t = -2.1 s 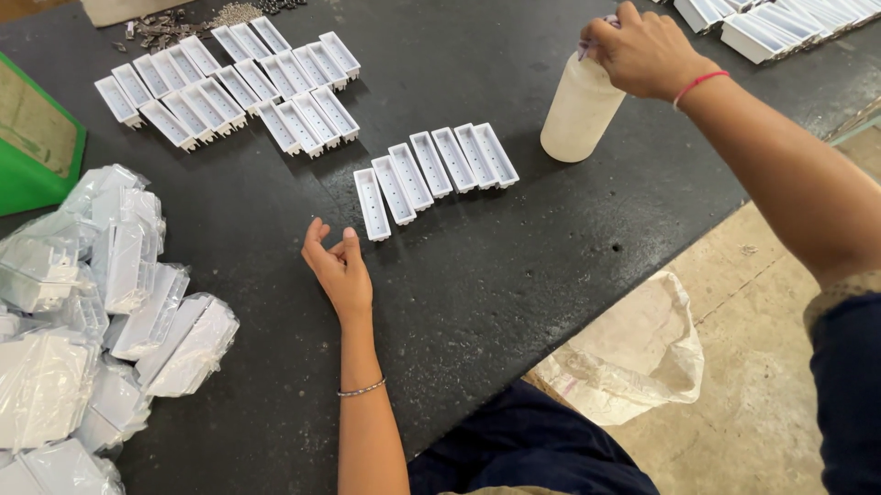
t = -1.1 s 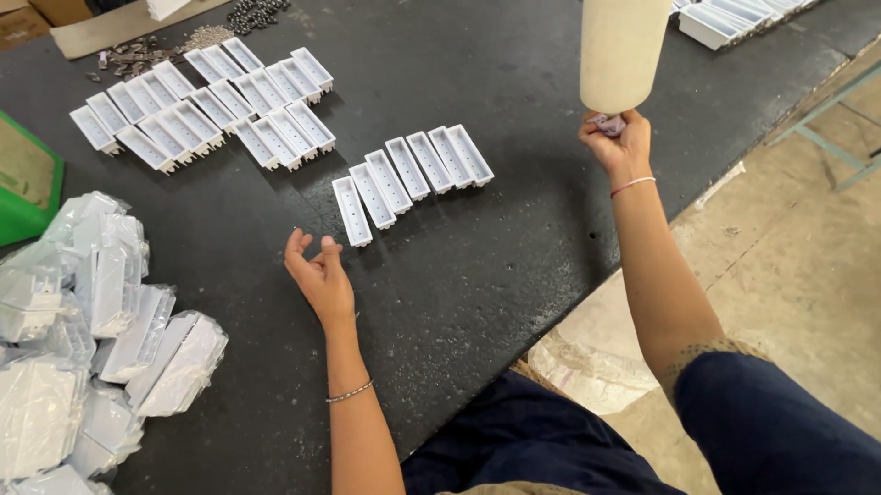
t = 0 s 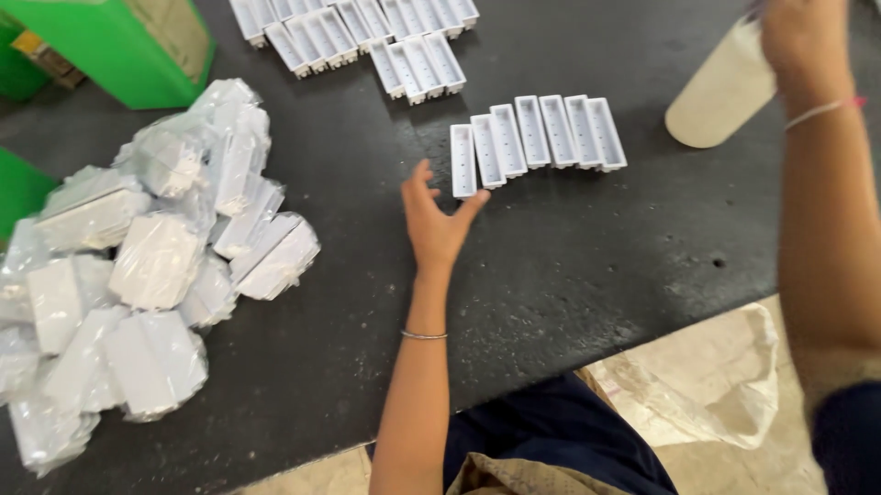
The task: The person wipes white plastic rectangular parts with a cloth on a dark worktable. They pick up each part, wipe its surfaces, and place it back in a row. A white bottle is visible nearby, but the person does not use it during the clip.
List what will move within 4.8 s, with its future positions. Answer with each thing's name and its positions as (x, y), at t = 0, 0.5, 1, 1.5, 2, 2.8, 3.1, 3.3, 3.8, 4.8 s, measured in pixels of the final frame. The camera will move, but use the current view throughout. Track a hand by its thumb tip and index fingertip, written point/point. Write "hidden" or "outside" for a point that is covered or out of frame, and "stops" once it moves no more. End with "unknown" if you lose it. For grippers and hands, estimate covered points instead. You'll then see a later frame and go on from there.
white plastic bottle: (724, 85) (695, 106) stops
light purple cloth: (756, 8) (560, 85) (512, 114) (512, 110) (501, 110) (418, 167) (398, 232) (420, 253) (393, 164) (399, 197)
white rectangular plastic part: (463, 161) (467, 146) (414, 194) (429, 195) (460, 204) (443, 208) (422, 199) (427, 201) (420, 202) (413, 199)
left hand: (484, 194)/(430, 162) (476, 149)/(456, 134) (390, 148)/(392, 144) (414, 128)/(439, 128) (461, 130)/(472, 137) (402, 160)/(418, 156) (373, 167)/(392, 168) (370, 170)/(394, 173) (361, 169)/(384, 170) (341, 175)/(359, 168)
right hand: outside/(744, 7) (581, 63)/(542, 73) (541, 82)/(492, 105) (516, 110)/(506, 88) (511, 122)/(509, 99) (446, 184)/(423, 170) (429, 237)/(397, 231) (455, 260)/(418, 257) (422, 171)/(392, 159) (411, 202)/(394, 184)

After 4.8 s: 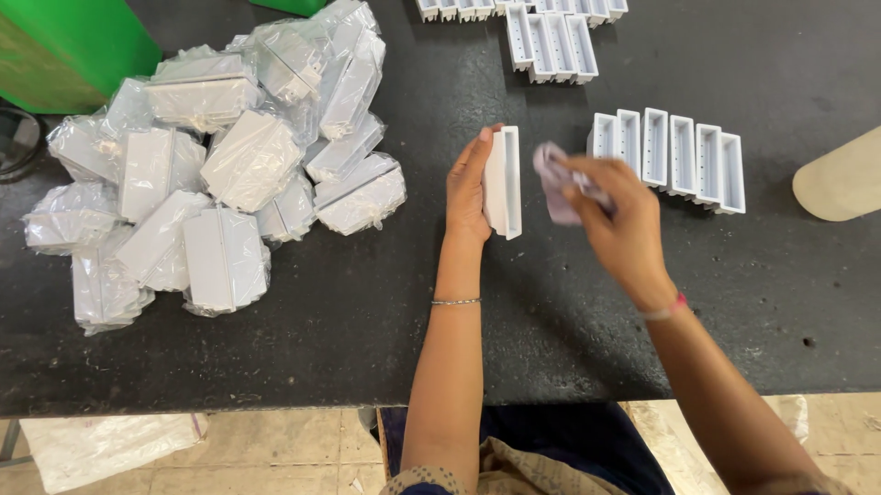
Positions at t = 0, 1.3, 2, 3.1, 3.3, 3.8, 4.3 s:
light purple cloth: (562, 183) (573, 221) (525, 137) (530, 132) (549, 128) (574, 182) (606, 145)
white rectangular plastic part: (504, 182) (500, 192) (512, 192) (521, 199) (528, 199) (499, 175) (539, 164)
left hand: (485, 136)/(501, 133) (480, 144)/(497, 152) (495, 150)/(502, 142) (513, 157)/(520, 150) (511, 156)/(521, 148) (455, 146)/(479, 138) (524, 117)/(544, 125)
right hand: (573, 193)/(564, 165) (592, 239)/(571, 210) (530, 157)/(527, 125) (541, 147)/(538, 113) (554, 149)/(556, 120) (576, 189)/(580, 169) (625, 141)/(618, 117)

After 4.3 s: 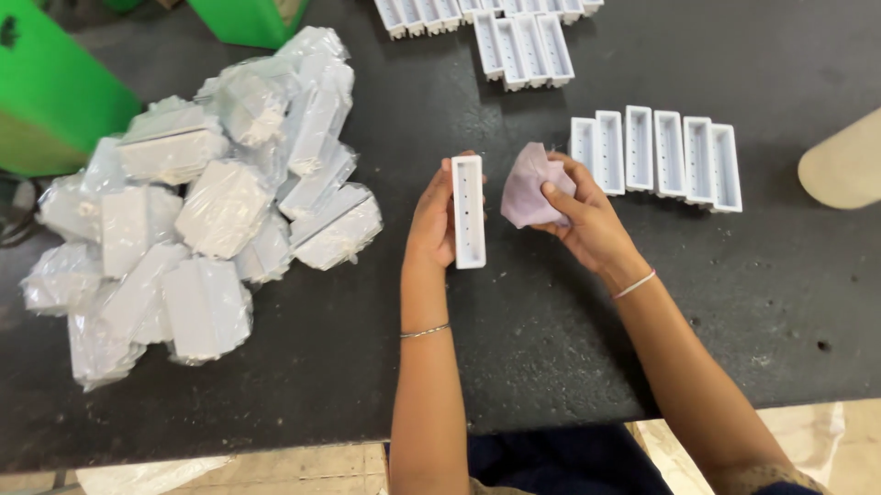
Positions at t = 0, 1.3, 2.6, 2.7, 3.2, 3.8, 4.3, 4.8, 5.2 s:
light purple cloth: (534, 187) (601, 206) (599, 182) (605, 177) (637, 178) (621, 176) (565, 193) (483, 180) (494, 261)
white rectangular plastic part: (468, 210) (542, 258) (532, 249) (529, 241) (503, 221) (509, 206) (496, 210) (480, 217) (472, 220)
left hand: (443, 165)/(470, 168) (550, 205)/(567, 203) (524, 193)/(558, 185) (517, 188)/(550, 183) (492, 183)/(523, 182) (489, 178)/(507, 180) (465, 181)/(484, 169) (463, 195)/(467, 166) (457, 205)/(460, 175)
right hand: (550, 184)/(546, 154) (588, 240)/(591, 175) (602, 196)/(600, 170) (612, 188)/(610, 166) (641, 185)/(655, 164) (623, 184)/(626, 150) (567, 205)/(575, 168) (476, 194)/(487, 171) (489, 277)/(497, 254)

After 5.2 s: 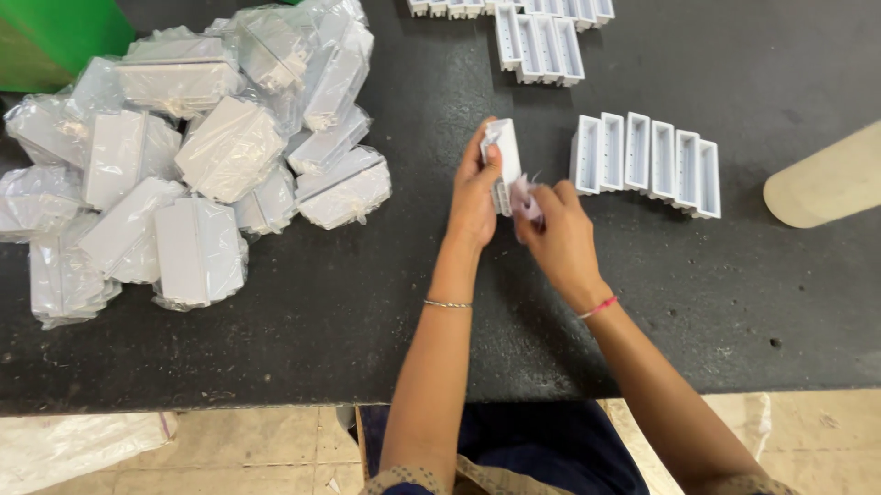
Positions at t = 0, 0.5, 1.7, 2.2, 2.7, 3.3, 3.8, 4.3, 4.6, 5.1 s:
light purple cloth: (526, 199) (594, 244) (509, 162) (642, 150) (776, 129) (829, 141) (858, 126) (858, 114) (782, 131) (690, 188)
white rectangular plastic part: (502, 165) (483, 165) (474, 181) (472, 168) (483, 166) (501, 190) (503, 106) (533, 36) (524, 43) (524, 43)
left hand: (494, 146)/(495, 123) (446, 149)/(479, 128) (468, 144)/(498, 115) (451, 147)/(477, 139) (521, 138)/(514, 125) (573, 170)/(540, 133) (584, 136)/(566, 92) (607, 51)/(603, 13) (706, 101)/(690, 80) (678, 189)/(652, 187)
right hand: (520, 214)/(530, 193) (593, 253)/(598, 234) (506, 188)/(507, 147) (635, 170)/(642, 153) (764, 142)/(787, 125) (820, 151)/(842, 137) (848, 133)/(873, 120) (849, 123)/(857, 112) (814, 134)/(783, 125) (726, 174)/(710, 175)

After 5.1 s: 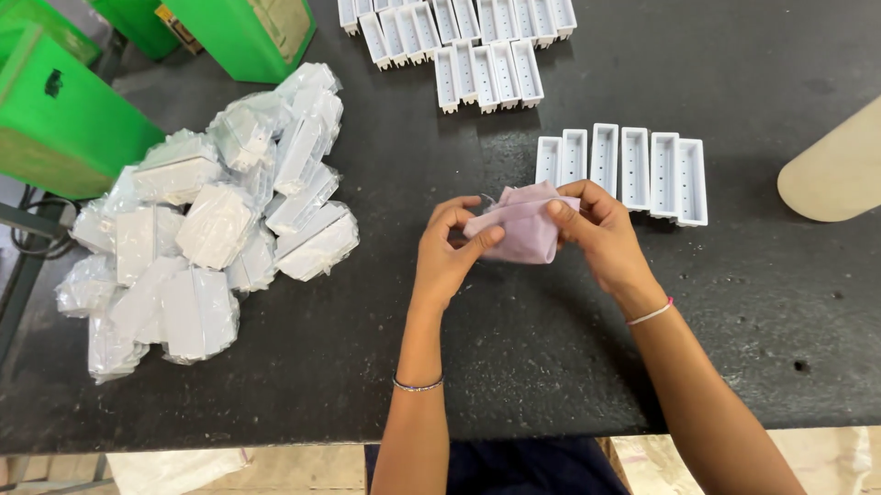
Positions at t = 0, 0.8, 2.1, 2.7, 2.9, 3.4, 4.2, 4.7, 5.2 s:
light purple cloth: (522, 224) (479, 262) (478, 277) (502, 277) (484, 282) (472, 300) (499, 242) (509, 232) (530, 269)
left hand: (498, 229)/(482, 227) (445, 217)/(443, 197) (466, 234)/(466, 240) (506, 282)/(499, 223) (488, 268)/(490, 242) (475, 268)/(474, 258) (477, 233)/(473, 232) (500, 247)/(468, 188) (525, 253)/(517, 219)
right hand: (557, 205)/(552, 205) (503, 245)/(494, 232) (510, 240)/(509, 199) (520, 220)/(515, 219) (517, 224)/(519, 200) (506, 264)/(510, 257) (524, 227)/(511, 223) (528, 234)/(529, 224) (531, 236)/(523, 221)

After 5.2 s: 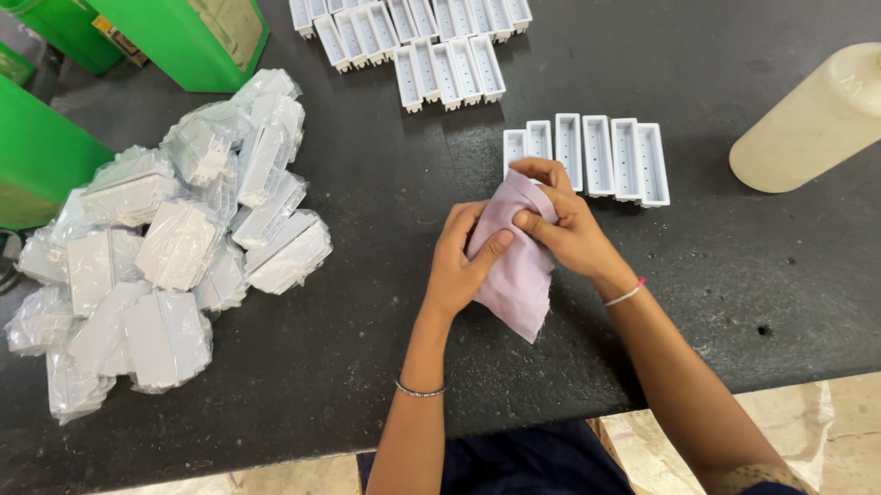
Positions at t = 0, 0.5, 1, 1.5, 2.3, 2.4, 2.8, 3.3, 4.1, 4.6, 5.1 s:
light purple cloth: (516, 253) (549, 230) (661, 164) (569, 197) (424, 244) (432, 247) (425, 257) (467, 256) (407, 270) (429, 235) (401, 313)
white rectangular plastic part: (515, 148) (515, 148) (530, 171) (461, 202) (438, 204) (430, 206) (430, 213) (408, 222) (401, 238) (418, 244) (355, 224)
left hand: (510, 238)/(498, 206) (508, 229)/(500, 199) (550, 206)/(525, 178) (447, 231)/(427, 202) (407, 215)/(398, 189) (403, 215)/(389, 192) (399, 224)/(388, 201) (361, 218)/(363, 198) (358, 201)/(380, 194) (377, 202)/(403, 198) (290, 208)/(315, 194)
right hand: (514, 220)/(505, 206) (555, 199)/(555, 170) (679, 149)/(706, 110) (588, 181)/(587, 141) (445, 243)/(426, 212) (445, 243)/(427, 212) (445, 254)/(427, 223) (477, 240)/(462, 218) (421, 260)/(405, 242) (435, 228)/(421, 212) (415, 293)/(390, 281)

